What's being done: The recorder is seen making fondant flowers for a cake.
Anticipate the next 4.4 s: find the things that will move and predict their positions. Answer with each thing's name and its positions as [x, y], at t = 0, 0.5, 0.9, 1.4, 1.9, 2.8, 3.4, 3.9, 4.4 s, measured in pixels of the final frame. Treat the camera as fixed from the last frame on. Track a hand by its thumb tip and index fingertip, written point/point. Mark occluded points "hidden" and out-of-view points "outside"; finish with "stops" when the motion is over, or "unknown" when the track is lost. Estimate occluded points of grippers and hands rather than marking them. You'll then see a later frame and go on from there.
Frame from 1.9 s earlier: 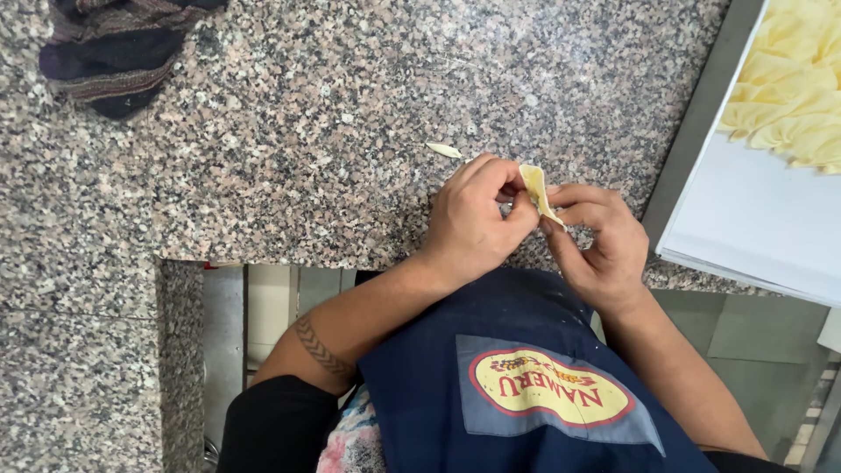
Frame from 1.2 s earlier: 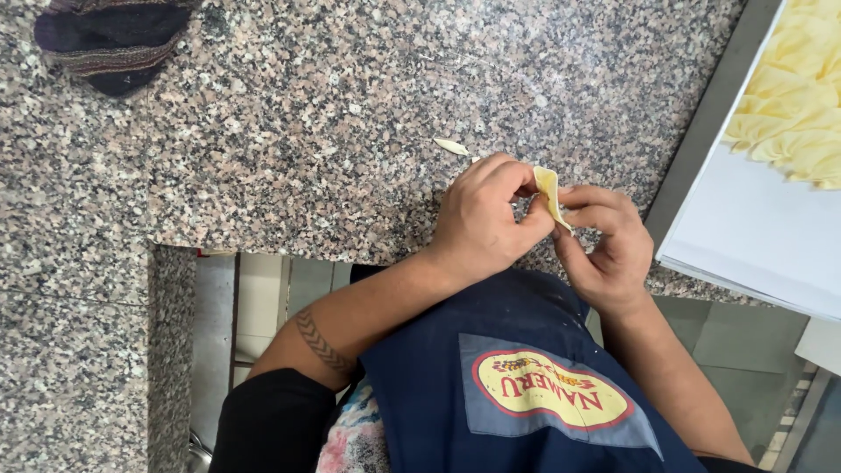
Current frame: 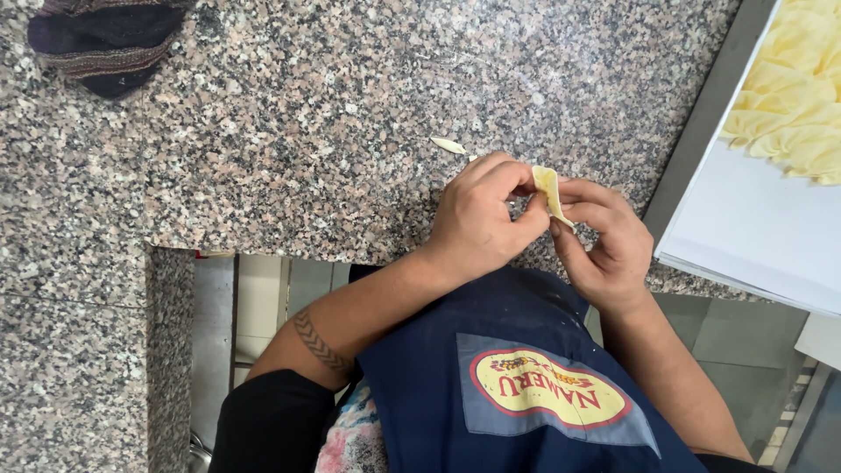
pleated yellow petal: [549, 192] [567, 185] [582, 184] [555, 197] [551, 198] [563, 196] stops
left hand: [542, 198]/[535, 185] [523, 194]/[530, 171] [519, 193]/[520, 186] [537, 204]/[532, 195] [535, 201]/[528, 201] [511, 198]/[526, 181] [539, 207]/[540, 191] [545, 205]/[548, 186] [530, 203]/[542, 178]
right hand: [553, 218]/[564, 208] [573, 212]/[588, 199] [594, 205]/[607, 185] [566, 223]/[576, 209] [560, 225]/[573, 210] [570, 220]/[585, 206] stops

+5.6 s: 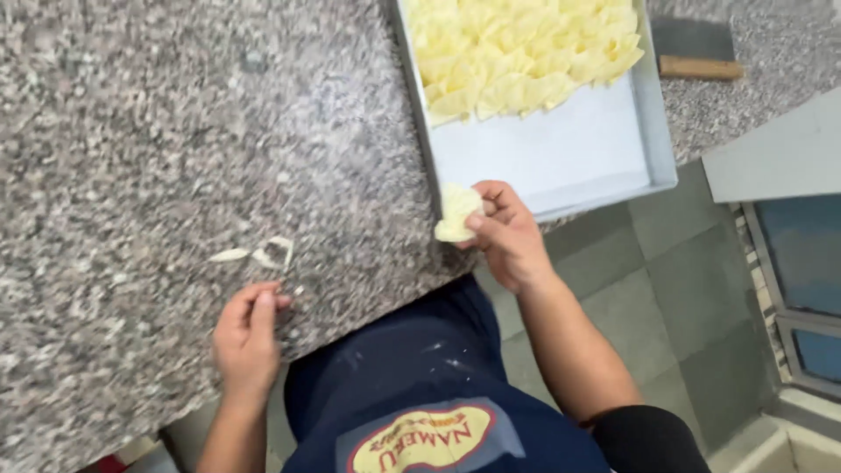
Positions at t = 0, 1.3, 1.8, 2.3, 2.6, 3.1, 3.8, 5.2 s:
left hand: [265, 298]/[275, 289] [287, 424]/[293, 426] outside outside outside outside [114, 400]/[50, 383] [170, 299]/[126, 285]
right hand: [472, 219]/[473, 194] [609, 33]/[609, 18] unknown

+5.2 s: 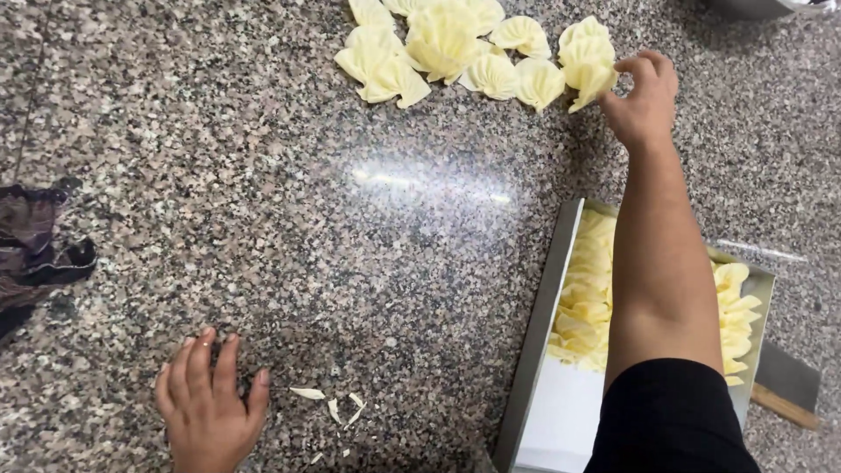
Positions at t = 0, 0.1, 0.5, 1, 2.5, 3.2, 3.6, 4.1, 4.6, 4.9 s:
pleated yellow petal: [593, 83] [592, 87] [593, 92] [599, 84] outside [716, 455] [649, 396] hidden hidden hidden
left hand: [262, 373]/[232, 340] [262, 373]/[232, 340] [263, 374]/[232, 340] [267, 372]/[238, 335] outside [298, 413]/[280, 392] [290, 409]/[275, 388] [312, 420]/[295, 392] stops
right hand: [604, 93]/[619, 71] [604, 96]/[620, 76] [607, 99]/[615, 89] [585, 97]/[608, 94] outside/[440, 464] [731, 469]/[765, 431] [665, 399]/[680, 362] [676, 290]/[685, 269] [486, 122]/[495, 110] [459, 91]/[475, 72]

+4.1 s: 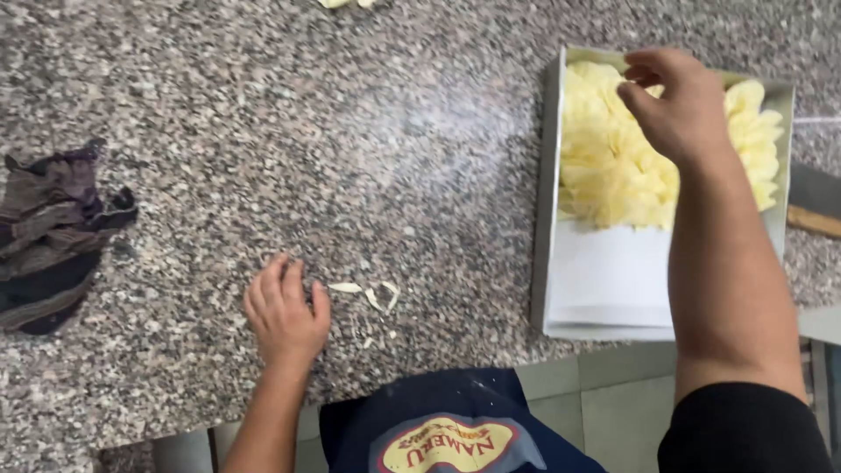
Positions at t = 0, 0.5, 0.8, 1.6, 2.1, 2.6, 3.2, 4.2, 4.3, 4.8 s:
pleated yellow petal: outside outside outside outside outside [313, 115] [407, 314] [447, 357] [457, 366] [606, 276]
left hand: [316, 284]/[295, 263] [319, 287]/[299, 267] [315, 284]/[296, 266] [317, 284]/[299, 264] [312, 285]/[295, 263] [313, 289]/[297, 269] [401, 324]/[416, 310] [416, 359]/[417, 334] [431, 368]/[434, 352] [291, 325]/[266, 295]
right hand: [627, 87]/[633, 64] outside outside outside [396, 22]/[397, 5] [371, 117]/[370, 113] [424, 342]/[440, 289] [455, 359]/[460, 308] [456, 365]/[453, 333] [615, 290]/[615, 277]

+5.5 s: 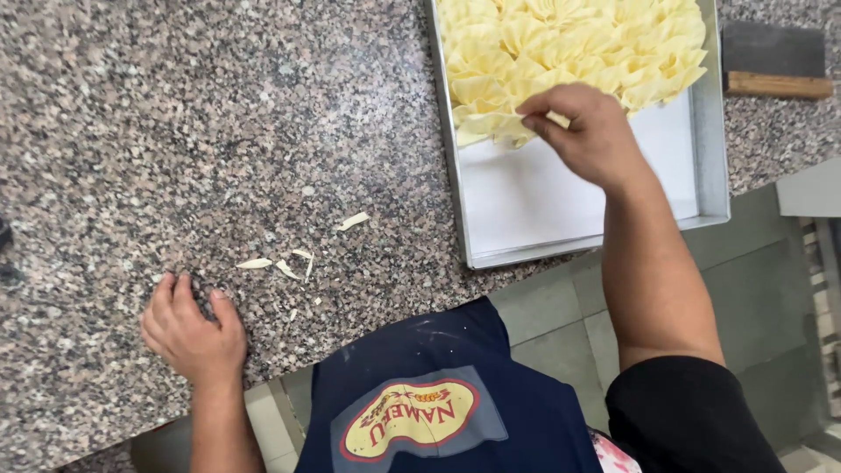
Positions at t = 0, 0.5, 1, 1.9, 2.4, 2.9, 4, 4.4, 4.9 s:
pleated yellow petal: [497, 126] [516, 164] [494, 140] [494, 140] [492, 135] [491, 134] [485, 133] [494, 155] [494, 155]
left hand: [217, 292]/[185, 282] [220, 294]/[192, 280] [222, 289]/[191, 280] [220, 288]/[189, 278] [221, 287]/[194, 278] [468, 148]/[466, 127] [462, 136]/[457, 122] [286, 184]/[294, 166] [101, 214]/[54, 207]
right hand: [529, 121]/[527, 108] [538, 164]/[535, 155] [536, 157]/[538, 142] [499, 176]/[503, 167] [487, 167]/[494, 154] [488, 180]/[487, 162] [482, 183]/[481, 158] [500, 172]/[498, 157] [290, 29]/[287, 14]

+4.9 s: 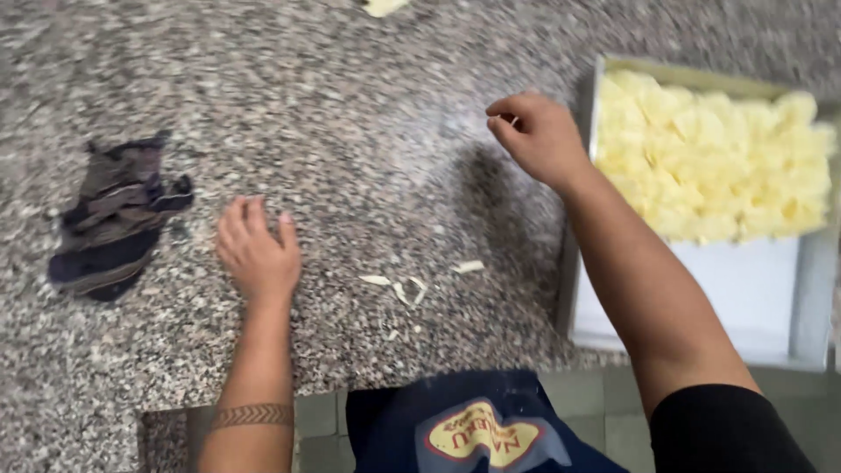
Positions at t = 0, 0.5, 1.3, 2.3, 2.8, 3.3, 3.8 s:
pleated yellow petal: [384, 7] [384, 7] [386, 19] [495, 336] [503, 339] [493, 341] [500, 338]
left hand: [284, 216]/[254, 200] [289, 214]/[261, 193] [288, 215]/[262, 195] [474, 343]/[470, 320] [476, 358]/[476, 327] [471, 345]/[469, 333] [480, 349]/[482, 326]
right hand: [494, 120]/[493, 108] [410, 16]/outside [405, 26]/[415, 21] [522, 345]/[525, 329] [532, 338]/[532, 325] [516, 352]/[519, 337] [531, 332]/[527, 324]

